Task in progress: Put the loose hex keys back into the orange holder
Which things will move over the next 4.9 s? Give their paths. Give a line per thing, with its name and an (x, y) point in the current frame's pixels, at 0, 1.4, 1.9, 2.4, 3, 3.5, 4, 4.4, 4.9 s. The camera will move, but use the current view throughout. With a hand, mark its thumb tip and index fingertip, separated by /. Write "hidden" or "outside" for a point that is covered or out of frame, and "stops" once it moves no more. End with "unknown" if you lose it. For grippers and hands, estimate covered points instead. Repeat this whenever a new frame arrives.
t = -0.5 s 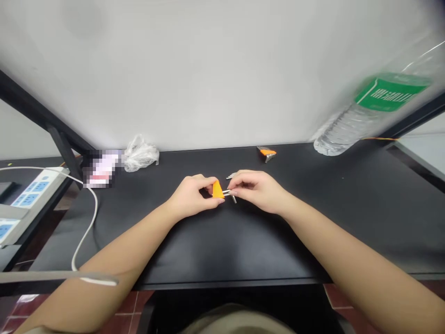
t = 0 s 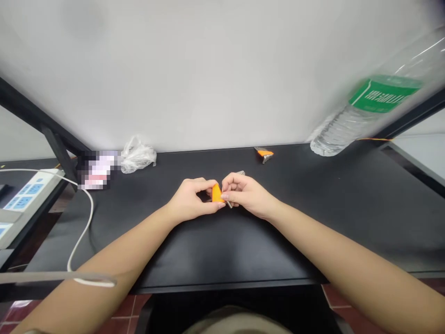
silver hex key: hidden (228, 189) (223, 196) hidden hidden hidden hidden hidden hidden
silver hex key: hidden hidden hidden hidden (233, 181) (228, 190) (226, 191) hidden hidden
left hand: (222, 204)/(219, 199) (217, 200)/(208, 195) (220, 203)/(215, 198) (220, 201)/(221, 186) (220, 202)/(220, 188) (219, 203)/(219, 190) (221, 205)/(220, 193) stops
right hand: (222, 197)/(225, 193) (238, 190)/(236, 194) (231, 194)/(224, 200) (242, 180)/(233, 177) (245, 182)/(241, 183) (240, 192)/(237, 195) (237, 193)/(230, 197) (234, 188)/(228, 184) (241, 182)/(235, 174)

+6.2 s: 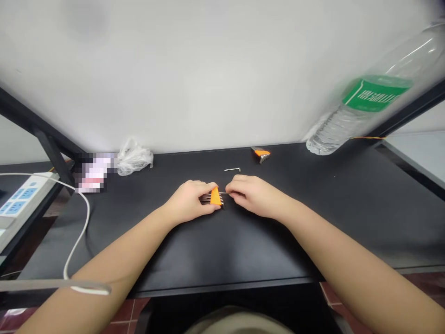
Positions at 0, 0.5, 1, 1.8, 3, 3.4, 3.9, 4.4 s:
small silver hex key: (232, 170) (232, 170) (232, 170) (232, 170) (231, 184) (224, 191) stops
right hand: (234, 194)/(230, 198) (234, 197)/(227, 200) (236, 194)/(229, 197) (229, 198)/(221, 198) (240, 186)/(238, 189) (235, 193)/(234, 197) (234, 192)/(229, 196) (231, 192)/(224, 191)

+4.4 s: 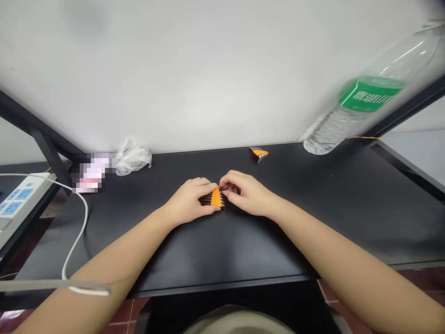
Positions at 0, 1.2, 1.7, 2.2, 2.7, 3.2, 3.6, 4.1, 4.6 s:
orange hex key holder: (216, 199) (215, 199) (216, 203) (221, 206) (198, 177) stops
orange hex key holder: (259, 152) (259, 152) (259, 152) (259, 152) (252, 154) (218, 183) (214, 191) (218, 187) (219, 188)
bunch of silver hex keys: hidden hidden hidden hidden hidden (211, 183) (209, 193) (224, 188) (227, 188)
left hand: (219, 209)/(222, 193) (218, 208)/(219, 195) (220, 211)/(223, 195) (223, 214)/(227, 195) (202, 183)/(201, 164) (213, 198)/(217, 176) (217, 200)/(221, 185) (219, 198)/(217, 178) (221, 199)/(218, 178)
right hand: (230, 191)/(223, 190) (234, 194)/(232, 198) (226, 195)/(220, 199) (221, 194)/(225, 194) (255, 163)/(253, 153) (228, 190)/(219, 179) (227, 197)/(219, 189) (223, 181)/(223, 179) (222, 174)/(224, 188)

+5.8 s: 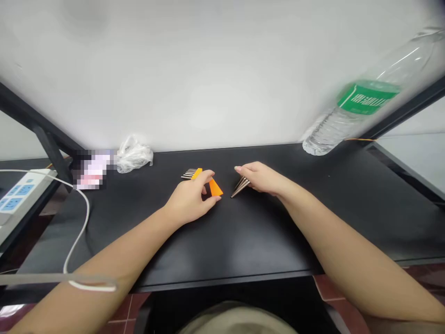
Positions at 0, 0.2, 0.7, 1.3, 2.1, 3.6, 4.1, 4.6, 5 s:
bunch of silver hex keys: (241, 185) (245, 183) (246, 188) (250, 185) (242, 180) (244, 180) (241, 179) (246, 177) (248, 177)
right hand: (235, 168)/(250, 180) (238, 165)/(251, 179) (235, 174)/(246, 182) (246, 173)/(255, 174) (245, 181)/(252, 183) (255, 180)/(256, 182) (248, 184)/(251, 189) (251, 184)/(255, 189) (253, 182)/(257, 187)

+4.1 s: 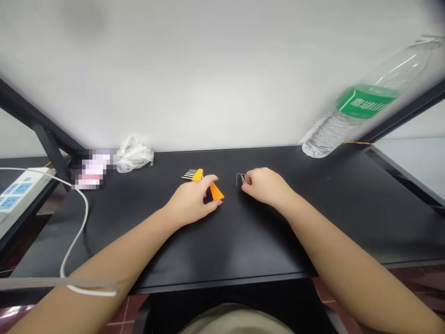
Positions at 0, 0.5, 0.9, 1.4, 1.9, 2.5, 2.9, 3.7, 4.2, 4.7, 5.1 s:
bunch of silver hex keys: (242, 180) (247, 179) (249, 179) (250, 179) (249, 183) (254, 182) (251, 183) (250, 184) (249, 187) (240, 183) (239, 186)
right hand: (249, 185)/(252, 190) (252, 186)/(256, 190) (254, 184)/(258, 188) (256, 177)/(247, 170) (256, 179)/(253, 180) (267, 181)/(251, 175) (264, 182)/(259, 179) (257, 179)/(247, 172) (255, 182)/(250, 181) (248, 180)/(234, 173) (248, 181)/(230, 174)

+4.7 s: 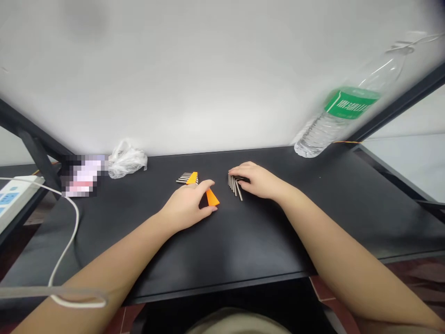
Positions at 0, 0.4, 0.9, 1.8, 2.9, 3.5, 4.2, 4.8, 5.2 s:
bunch of silver hex keys: (235, 186) (234, 188) (229, 184) (227, 181) stops
large silver hex key: hidden hidden hidden (226, 194) (217, 202) hidden hidden hidden hidden
left hand: (214, 208)/(214, 185) (214, 208)/(214, 185) (213, 207)/(214, 186) (211, 203)/(212, 185) (211, 204)/(215, 186) (209, 202)/(212, 181) stops
right hand: (242, 182)/(228, 175) (242, 184)/(225, 176) (240, 185)/(228, 180) (239, 192)/(235, 196) (242, 188)/(236, 187) (239, 194)/(239, 197) (233, 190)/(234, 196) (233, 193)/(233, 200) (233, 194)/(234, 201)

